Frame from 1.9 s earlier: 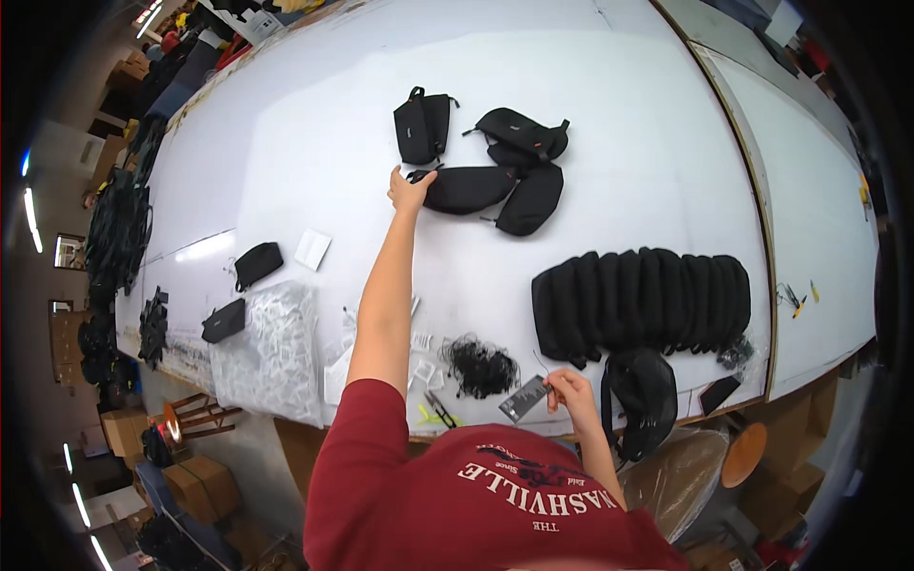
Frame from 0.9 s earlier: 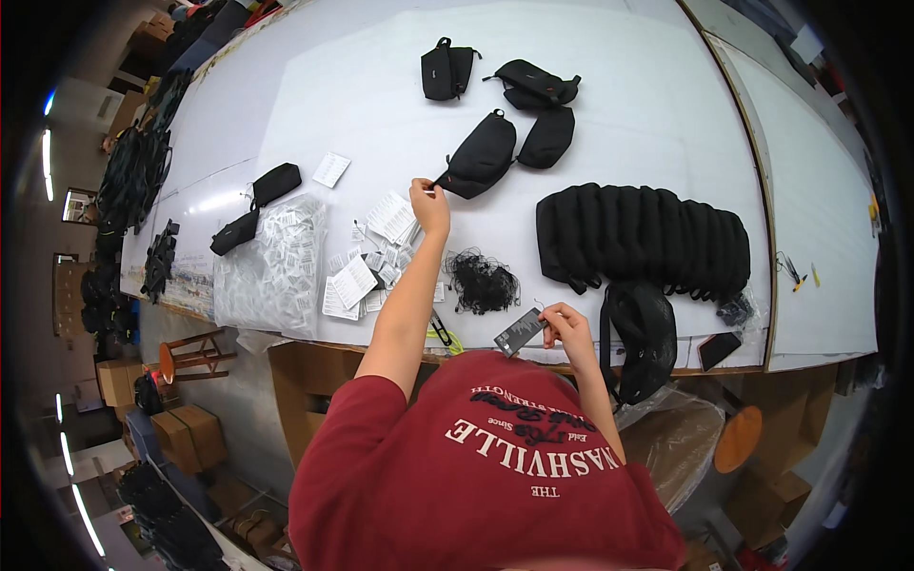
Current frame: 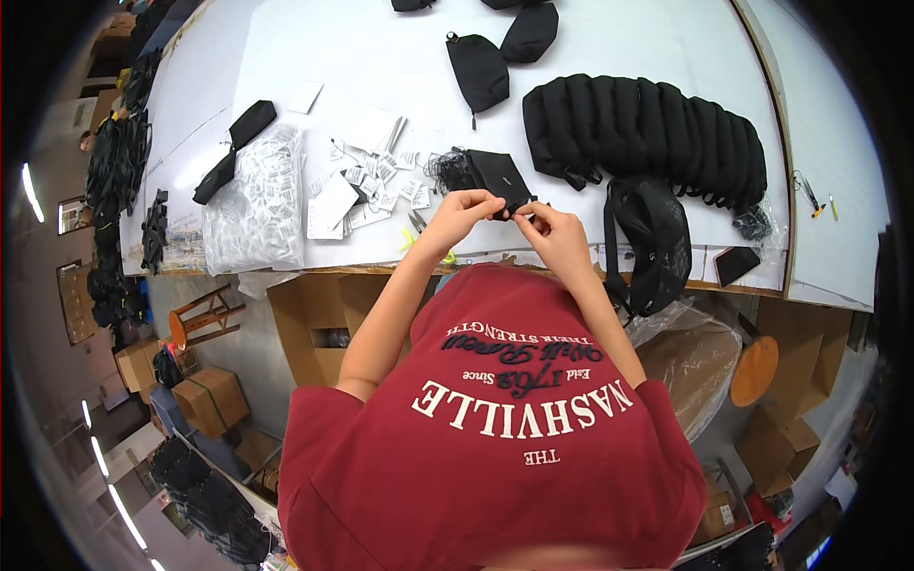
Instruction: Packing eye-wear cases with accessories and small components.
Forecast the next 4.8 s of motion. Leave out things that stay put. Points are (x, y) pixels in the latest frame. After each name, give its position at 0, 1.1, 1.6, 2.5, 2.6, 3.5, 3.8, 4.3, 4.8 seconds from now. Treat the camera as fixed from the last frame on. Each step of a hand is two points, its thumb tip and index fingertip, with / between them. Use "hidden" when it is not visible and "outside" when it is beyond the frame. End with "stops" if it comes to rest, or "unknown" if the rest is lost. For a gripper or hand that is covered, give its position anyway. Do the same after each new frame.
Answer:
black zippered case: (498, 178) (538, 237) (543, 240) (532, 239) (531, 234) (542, 263) (544, 274) (494, 253) (485, 241)
black hang tag with cord: hidden (555, 199) (543, 202) hidden hidden hidden hidden (602, 276) (655, 216)
left hand: (500, 204)/(503, 214) (526, 205)/(527, 204) (534, 217)/(535, 215) (564, 308)/(559, 300) (562, 299)/(559, 293) (513, 263)/(518, 251) (514, 267)/(519, 262) (472, 258)/(474, 236) (457, 232)/(455, 214)
right hand: (519, 220)/(522, 220) (561, 210)/(555, 202) (555, 212)/(552, 202) (518, 245)/(533, 232) (534, 254)/(547, 241) (570, 246)/(579, 245) (567, 243)/(573, 247) (587, 277)/(588, 268) (655, 224)/(662, 217)

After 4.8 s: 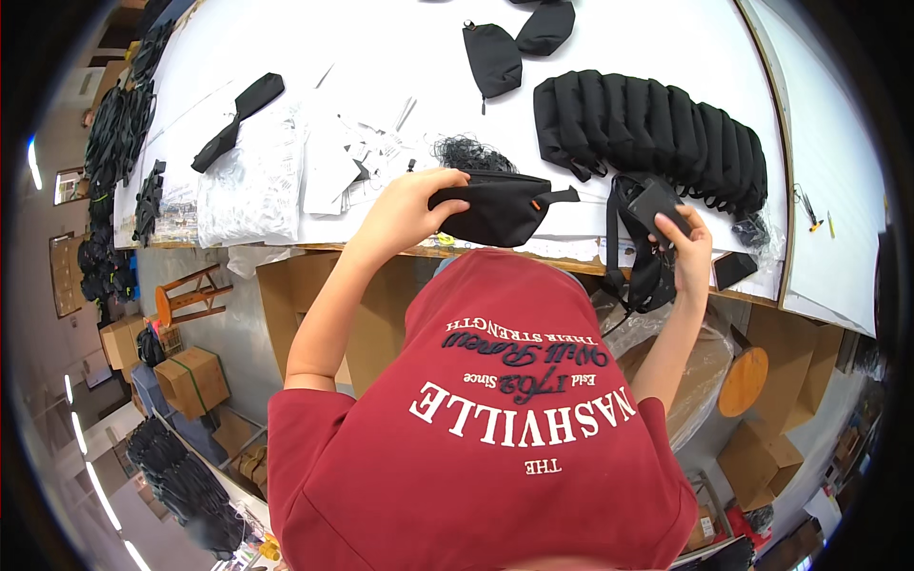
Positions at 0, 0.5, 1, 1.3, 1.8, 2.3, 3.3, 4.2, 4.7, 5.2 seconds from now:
black zippered case: (493, 208) (513, 210) (523, 228) (516, 215) (498, 220) (490, 194) (455, 167) (529, 191) (596, 175) (537, 107)
black hang tag with cord: (658, 208) (584, 179) hidden hidden hidden hidden hidden hidden hidden hidden
small white sachet: hidden hidden hidden (376, 159) (459, 164) hidden hidden hidden hidden hidden
left hand: (461, 206)/(460, 187) (493, 216)/(494, 202) (509, 200)/(513, 189) (398, 175)/(382, 164) (449, 157)/(449, 148) (470, 165)/(469, 151) (422, 82)/(436, 78) (473, 182)/(467, 157) (466, 153)/(477, 149) (539, 116)/(531, 116)
right hand: (658, 216)/(665, 210) (602, 177)/(602, 158) (530, 206)/(537, 204) (530, 231)/(536, 206) (525, 236)/(526, 220) (523, 217)/(527, 204) (509, 232)/(516, 225) (573, 186)/(570, 165) (627, 191)/(622, 172) (533, 164)/(546, 125)

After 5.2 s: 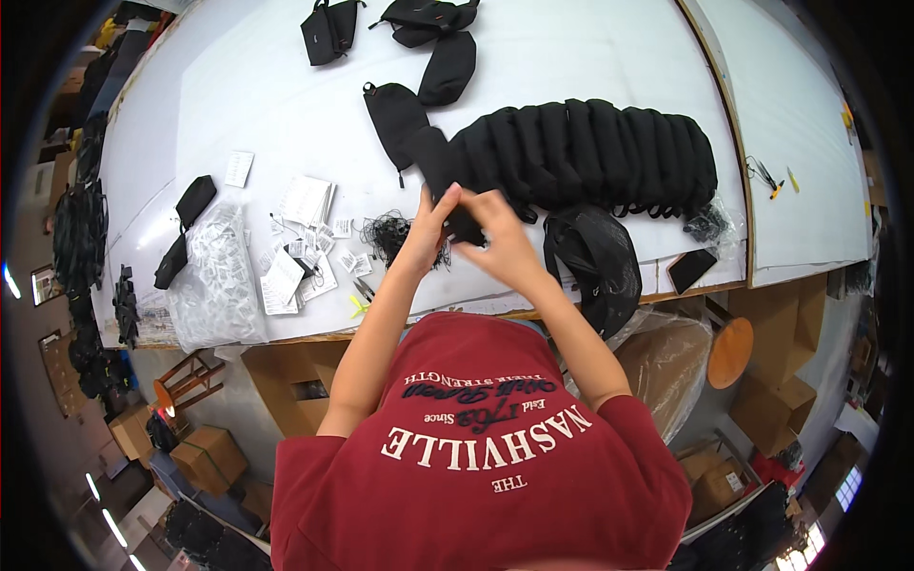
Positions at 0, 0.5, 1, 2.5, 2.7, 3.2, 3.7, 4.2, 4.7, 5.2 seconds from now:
black zippered case: (447, 183) (417, 186) (488, 156) (498, 153) stops
black and white hang tag: hidden hidden hidden (280, 258) (296, 276) (295, 292) (292, 254) (287, 239) (320, 189) (336, 149)
thin black tag cord: hidden hidden hidden (395, 253) (395, 254) (319, 277) (316, 233) (305, 212) (332, 162) (347, 128)
left hand: (453, 187)/(450, 177) (417, 183)/(423, 182) (394, 160)/(364, 159) (289, 273)/(277, 271) (306, 263)/(288, 248) (303, 286)/(301, 278) (300, 250)/(293, 237) (292, 208)/(302, 212) (320, 154)/(324, 159) (342, 114)/(345, 125)
right hand: (457, 241)/(462, 195) (448, 213)/(448, 176) (499, 197)/(510, 160) (400, 237)/(399, 216) (397, 234)/(395, 212) (316, 277)/(317, 267) (312, 237)/(323, 227) (304, 215)/(311, 208) (338, 166)/(335, 177) (348, 135)/(346, 145)

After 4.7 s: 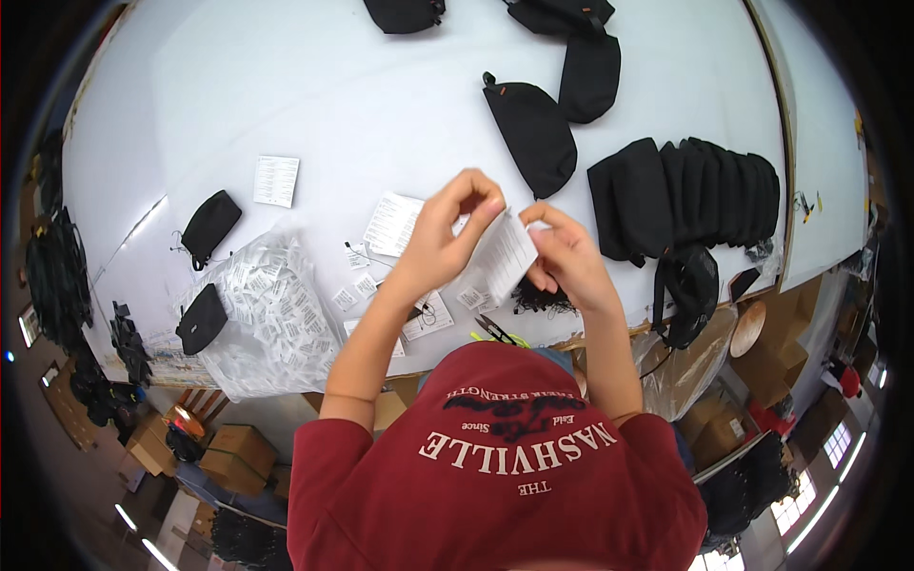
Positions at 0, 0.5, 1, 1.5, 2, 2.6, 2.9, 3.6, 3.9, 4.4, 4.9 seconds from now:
black zippered case: (398, 13) (398, 13) outside (481, 166) (487, 268) (483, 312) (483, 336) (466, 377) (464, 378) (462, 368) (458, 382)
black zippered case: hidden hidden outside (579, 229) (530, 374) stops
black and white hang tag: (503, 256) (512, 193) (540, 206) (602, 280) (622, 365) hidden hidden hidden hidden hidden hidden
thin black tag cord: (514, 216) (523, 162) hidden hidden hidden hidden hidden hidden hidden hidden hidden
left hand: (498, 204)/(497, 207) (517, 140)/(515, 153) (422, 4)/outside (451, 212)/(468, 201) (522, 278)/(528, 266) (506, 322)/(495, 318) (501, 327)/(499, 314) (494, 377)/(494, 371) (508, 377)/(507, 369) (515, 367)/(512, 360) (520, 376)/(515, 371)
right hand: (529, 226)/(514, 234) (531, 177)/(522, 187) (575, 187)/(565, 194) (654, 271)/(652, 278) (646, 372)/(639, 369) (540, 337)/(544, 333) (518, 338)/(521, 330) (542, 347)/(544, 341) (531, 364)/(537, 359) (527, 354)/(532, 357) unknown

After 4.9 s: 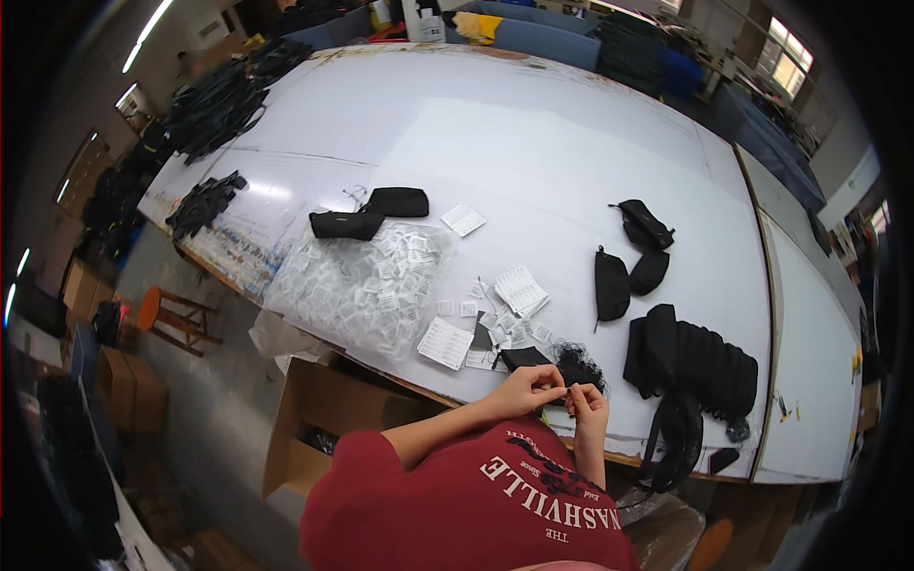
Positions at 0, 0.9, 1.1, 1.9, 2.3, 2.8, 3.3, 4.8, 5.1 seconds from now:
black zippered case: (526, 361) (532, 368) (547, 379) (552, 422) (543, 403) (550, 403) (562, 416) (514, 379) (529, 381)
black and white hang tag: hidden hidden (558, 427) (567, 465) hidden hidden hidden (622, 430) (619, 389)
left hand: (562, 391)/(557, 392) (553, 404)/(550, 402) (552, 407)/(548, 404) (550, 425)/(555, 413) (529, 422)/(529, 411) (529, 413)/(534, 406) (532, 415)/(552, 414) (498, 379)/(497, 367) (513, 384)/(509, 371)

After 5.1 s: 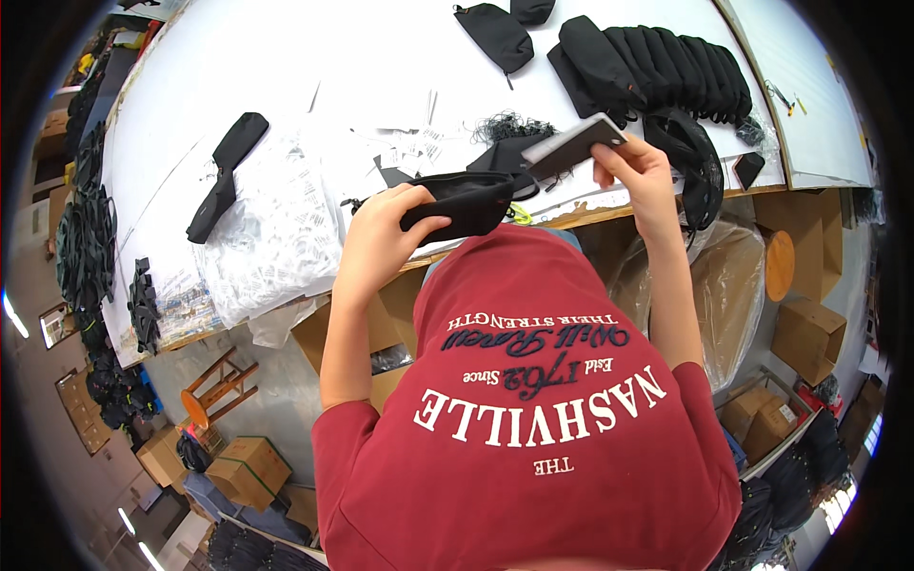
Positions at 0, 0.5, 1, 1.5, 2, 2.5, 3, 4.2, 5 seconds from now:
black zippered case: (457, 204) (493, 202) (501, 207) (483, 199) (481, 214) (422, 168) (471, 200) (421, 183) (393, 172)
black and white hang tag: (571, 147) (494, 164) hidden hidden hidden hidden hidden hidden hidden
small white sachet: hidden hidden hidden (391, 158) (473, 176) hidden hidden hidden hidden
left hand: (441, 220)/(427, 210) (473, 221)/(465, 202) (499, 222)/(492, 205) (398, 165)/(388, 152) (452, 179)/(454, 168) (418, 169)/(404, 144) (457, 154)/(463, 135) (385, 137)/(407, 127) (355, 136)/(366, 124)
right hand: (595, 162)/(587, 148) (515, 158)/(511, 141) (509, 190)/(516, 184) (520, 212)/(515, 192) (510, 219)/(502, 209) (484, 203)/(462, 180) (493, 115)/(485, 88) (489, 236)/(490, 227) (481, 243)/(497, 236)

